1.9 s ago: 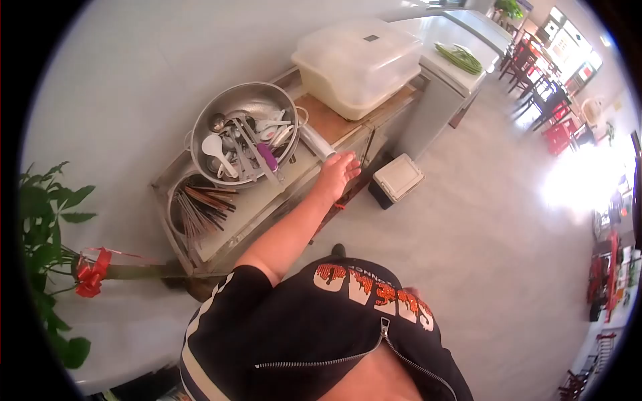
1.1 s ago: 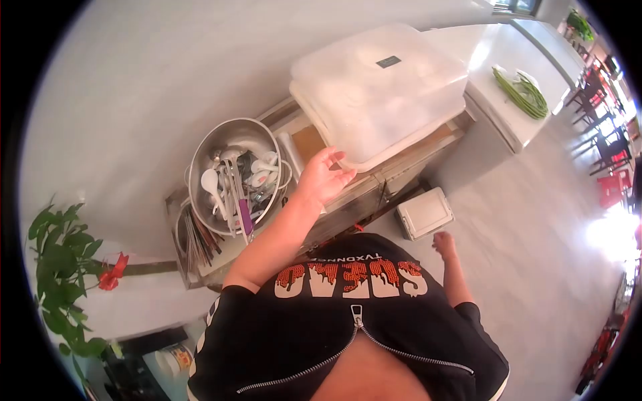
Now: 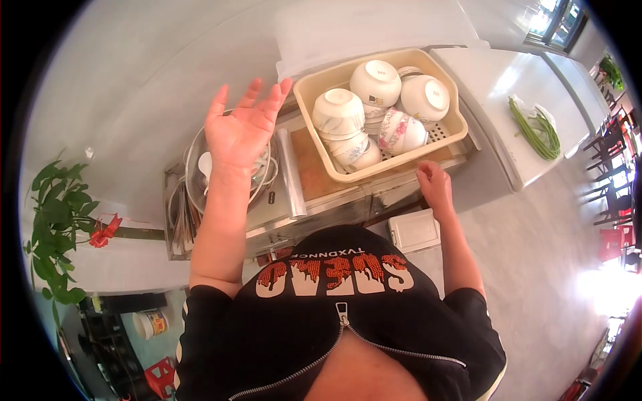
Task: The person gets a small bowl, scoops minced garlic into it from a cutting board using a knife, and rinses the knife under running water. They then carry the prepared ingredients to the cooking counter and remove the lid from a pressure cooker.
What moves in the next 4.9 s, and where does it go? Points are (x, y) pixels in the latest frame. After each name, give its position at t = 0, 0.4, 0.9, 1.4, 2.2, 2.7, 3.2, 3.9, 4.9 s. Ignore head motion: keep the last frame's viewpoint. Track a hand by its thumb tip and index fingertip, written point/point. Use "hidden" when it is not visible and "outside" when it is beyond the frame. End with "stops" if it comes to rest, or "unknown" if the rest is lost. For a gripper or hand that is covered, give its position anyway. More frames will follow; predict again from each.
translucent plastic dish rack lid: (373, 30) (373, 30) (375, 34) (378, 33) (386, 81) (380, 58) (377, 96) (377, 96) hidden
small white ceramic bowl: (411, 134) (411, 134) (407, 134) (407, 126) (421, 160) (386, 195) (353, 229) (216, 333) (158, 371)
left hand: (228, 86)/(256, 82) (230, 96)/(258, 91) (232, 95)/(261, 92) (233, 94)/(261, 92) (259, 139)/(287, 139) (248, 126)/(279, 121) (283, 179)/(302, 179) (229, 352)/(232, 351) (164, 377)/(167, 371)
right hand: (420, 172)/(423, 166) (410, 138)/(424, 123) (403, 138)/(417, 120) (394, 136)/(402, 112) (437, 179)/(442, 149) (414, 205)/(397, 175) (382, 228)/(361, 207) (234, 324)/(222, 310) (156, 361)/(158, 364)

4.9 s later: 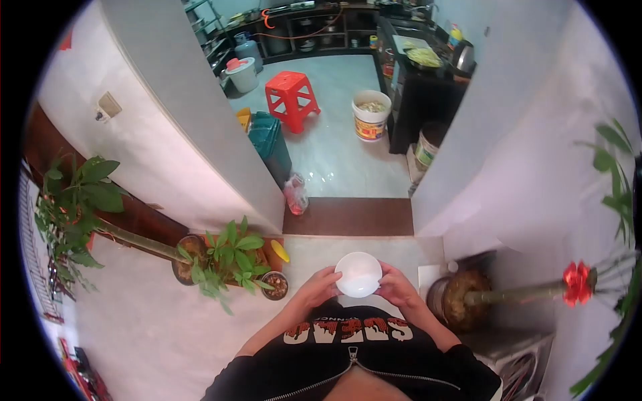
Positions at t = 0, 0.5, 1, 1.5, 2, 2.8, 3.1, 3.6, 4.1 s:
small white ceramic bowl: (358, 275) (320, 138) (322, 70) (324, 48) (333, 36) (388, 20) (404, 24) (416, 31) (417, 31)
black-handled kitchen knife: hidden (413, 49) (413, 49) (413, 49) (413, 49) (415, 43) (412, 42) (405, 41) (402, 41)
left hand: (341, 272)/(348, 268) (312, 149)/(319, 150) (314, 83)/(316, 84) (320, 59)/(320, 62) (328, 44)/(329, 46) (383, 25)/(386, 27) (401, 29)/(404, 32) (413, 37)/(416, 40) (404, 34)/(411, 33)
right hand: (380, 281)/(368, 262) (352, 143)/(350, 143) (374, 95)/(373, 97) (369, 68)/(369, 69) (382, 52)/(386, 54) (410, 44)/(414, 43) (405, 43)/(409, 41) (395, 39)/(397, 41) (392, 38)/(392, 39)

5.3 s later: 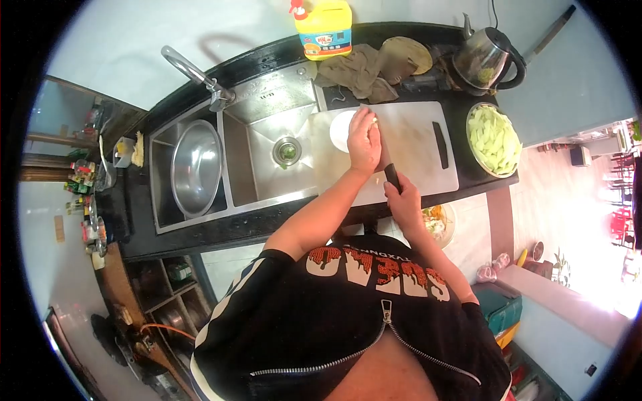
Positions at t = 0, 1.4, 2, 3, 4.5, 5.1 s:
black-handled kitchen knife: (386, 160) (385, 155) (389, 147) (401, 180) (387, 197) (383, 153)
left hand: (375, 126)/(373, 116) (366, 128)/(363, 124) (383, 146)/(380, 142) (378, 182)/(373, 175) (361, 175)/(359, 168) (353, 152)/(351, 141)
right hand: (387, 184)/(389, 175) (394, 187)/(396, 179) (397, 184)/(397, 176) (431, 207)/(430, 192) (415, 222)/(406, 215) (405, 191)/(410, 176)

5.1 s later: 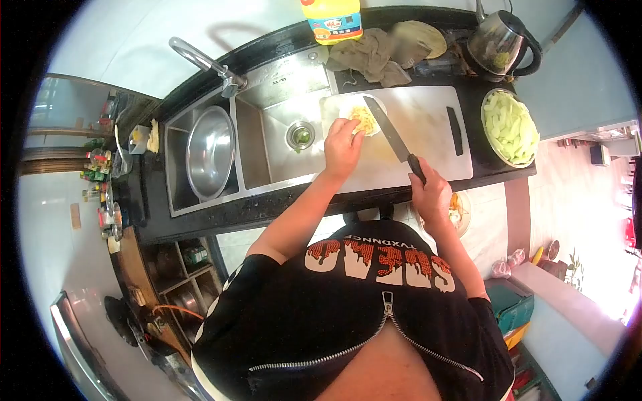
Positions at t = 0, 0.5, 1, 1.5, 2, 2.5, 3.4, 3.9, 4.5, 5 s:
black-handled kitchen knife: (392, 136) (404, 146) (338, 139) (284, 121) (273, 110) (290, 123) (267, 115) (277, 156) (356, 176) (430, 138)
chrome faucet handle: (232, 88) (232, 88) (232, 88) (221, 82) (219, 88) (214, 94) (223, 92) (228, 85) stops
left hand: (361, 134)/(358, 124) (334, 135)/(334, 132) (255, 126)/(256, 123) (229, 85)/(226, 77) (228, 92)/(228, 89) (258, 85)/(261, 88) (226, 96)/(227, 94) (221, 87)/(224, 86) (315, 123)/(318, 122) (349, 121)/(352, 118)
right hand: (414, 175)/(419, 160) (421, 181)/(417, 182) (364, 167)/(359, 167) (291, 142)/(292, 148) (274, 126)/(276, 132) (285, 128)/(288, 134) (277, 125)/(275, 118) (298, 170)/(290, 160) (385, 209)/(379, 194) (438, 180)/(442, 165)

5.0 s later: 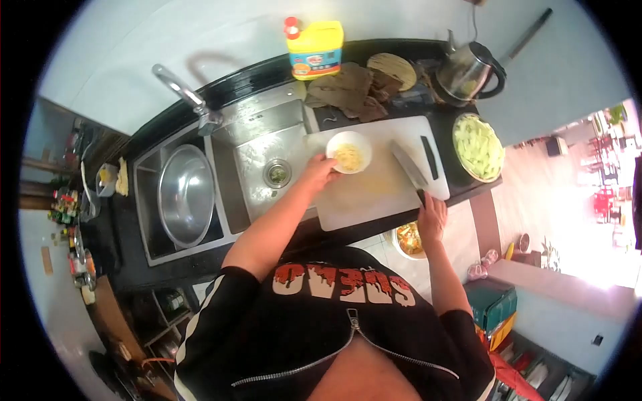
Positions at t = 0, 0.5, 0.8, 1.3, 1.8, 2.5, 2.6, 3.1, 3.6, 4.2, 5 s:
small white ceramic bowl: (348, 152) (298, 174) (285, 188) (288, 187) (295, 186) (251, 206) (232, 221) (171, 311) (156, 340) (115, 297) (106, 288)
black-handled kitchen knife: (411, 168) (400, 159) (400, 159) (400, 159) (400, 159) (400, 159) (400, 159) (400, 159) hidden hidden hidden
metal dish of sliced green vegetables: (478, 147) (478, 147) (479, 147) (479, 147) (468, 166) (370, 160) (332, 169) (181, 261) (136, 293) (100, 250) (85, 255)
left hand: (335, 159)/(336, 156) (286, 186)/(290, 179) (276, 203)/(278, 195) (278, 203)/(281, 196) (285, 202)/(290, 195) (248, 221)/(248, 212) (232, 236)/(232, 228) (177, 322)/(176, 315) (162, 348)/(162, 343) (118, 305)/(119, 302) (107, 296)/(108, 293)
right hand: (423, 206)/(425, 192) (462, 176)/(458, 176) (478, 173)/(471, 169) (474, 174)/(471, 167) (469, 189)/(461, 184) (400, 191)/(394, 186) (371, 194)/(366, 182) (226, 264)/(221, 256) (154, 284)/(155, 280) (113, 245)/(114, 244) (105, 255)/(109, 253)

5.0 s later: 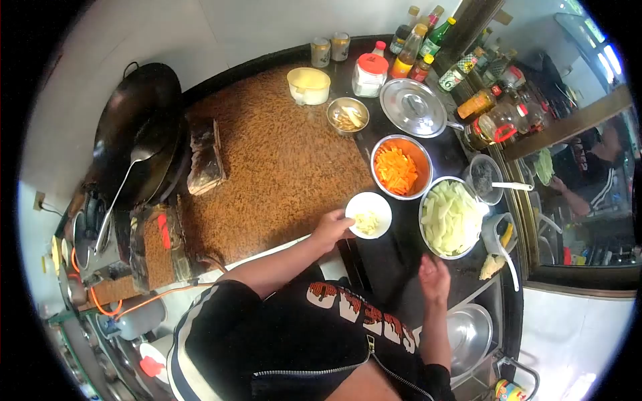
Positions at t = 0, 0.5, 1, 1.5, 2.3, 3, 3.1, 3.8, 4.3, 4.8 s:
small white ceramic bowl: (368, 216) (334, 185) stops
round steel lid: (412, 107) (412, 107) (412, 107) (412, 107) (412, 107) (422, 100) (448, 86) (491, 186) (496, 195) (494, 185)
steel oil basin: hidden hidden hidden hidden hidden (428, 71) (428, 71) (433, 97) (460, 89) (448, 93)
steel ladle: (454, 125) (454, 125) (454, 125) (454, 125) (454, 125) (454, 125) (454, 125) (454, 125) (430, 112) (409, 146)
left hand: (354, 219)/(356, 213) (321, 189)/(321, 183) (316, 183)/(318, 182) (325, 132)/(323, 130) (336, 134)/(334, 133) (305, 143)/(306, 143) (323, 134)/(324, 133) (388, 115)/(388, 115) (395, 111)/(397, 109) (390, 118)/(390, 114)
right hand: (439, 260)/(433, 254) (361, 148)/(363, 140) (355, 120)/(357, 120) (363, 118)/(365, 120) (422, 128)/(425, 125) (429, 102)/(429, 101) (453, 96)/(452, 96) (487, 189)/(484, 182) (490, 202)/(490, 192) (489, 188)/(488, 180)

